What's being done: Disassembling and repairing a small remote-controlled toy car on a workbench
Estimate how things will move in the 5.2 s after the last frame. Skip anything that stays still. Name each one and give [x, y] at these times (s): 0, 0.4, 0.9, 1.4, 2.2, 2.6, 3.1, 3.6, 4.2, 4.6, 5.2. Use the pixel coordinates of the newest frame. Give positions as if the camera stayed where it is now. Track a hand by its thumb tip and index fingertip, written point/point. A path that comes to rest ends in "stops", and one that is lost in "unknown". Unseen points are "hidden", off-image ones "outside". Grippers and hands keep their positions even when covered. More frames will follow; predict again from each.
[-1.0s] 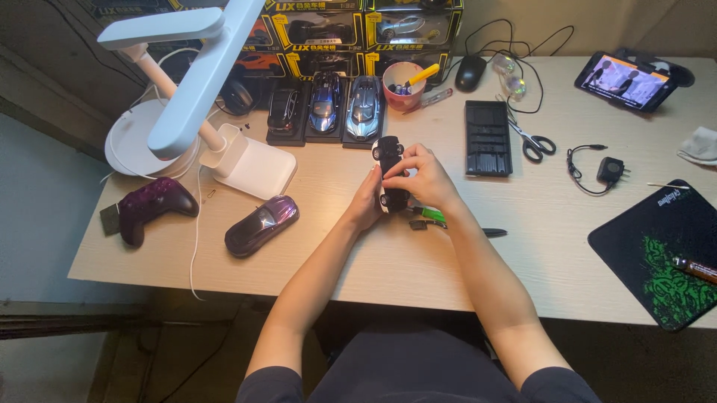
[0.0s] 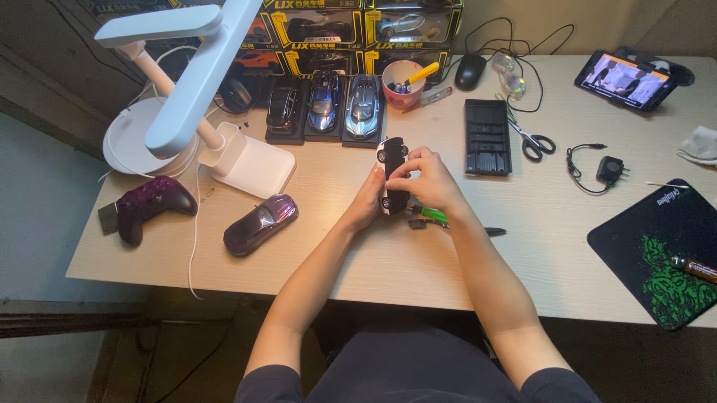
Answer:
white toy car with black underside: [393, 175] [393, 174] [392, 175] [391, 175] [391, 173] [391, 174] [390, 175] [380, 170] [378, 168] [384, 171] [388, 174]
green-handled screwdriver: [431, 213] [431, 213] [431, 213] [431, 213] [431, 213] [431, 213] [431, 213] [431, 213] [431, 185] [443, 140] [422, 154]
left hand: [383, 168]/[391, 147] [383, 169]/[392, 150] [383, 171]/[395, 152] [380, 169]/[396, 152] [380, 165]/[395, 151] [383, 166]/[399, 152] [377, 165]/[408, 165] [358, 158]/[396, 164] [354, 157]/[391, 161] [369, 159]/[398, 164] [375, 161]/[403, 170]
right hand: [388, 185]/[393, 179] [385, 186]/[390, 175] [385, 184]/[391, 175] [382, 186]/[387, 177] [389, 175]/[390, 175] [383, 178]/[387, 174] [385, 174]/[387, 170] [433, 210]/[442, 202] [445, 187]/[445, 185] [449, 144]/[464, 132] [427, 152]/[435, 141]

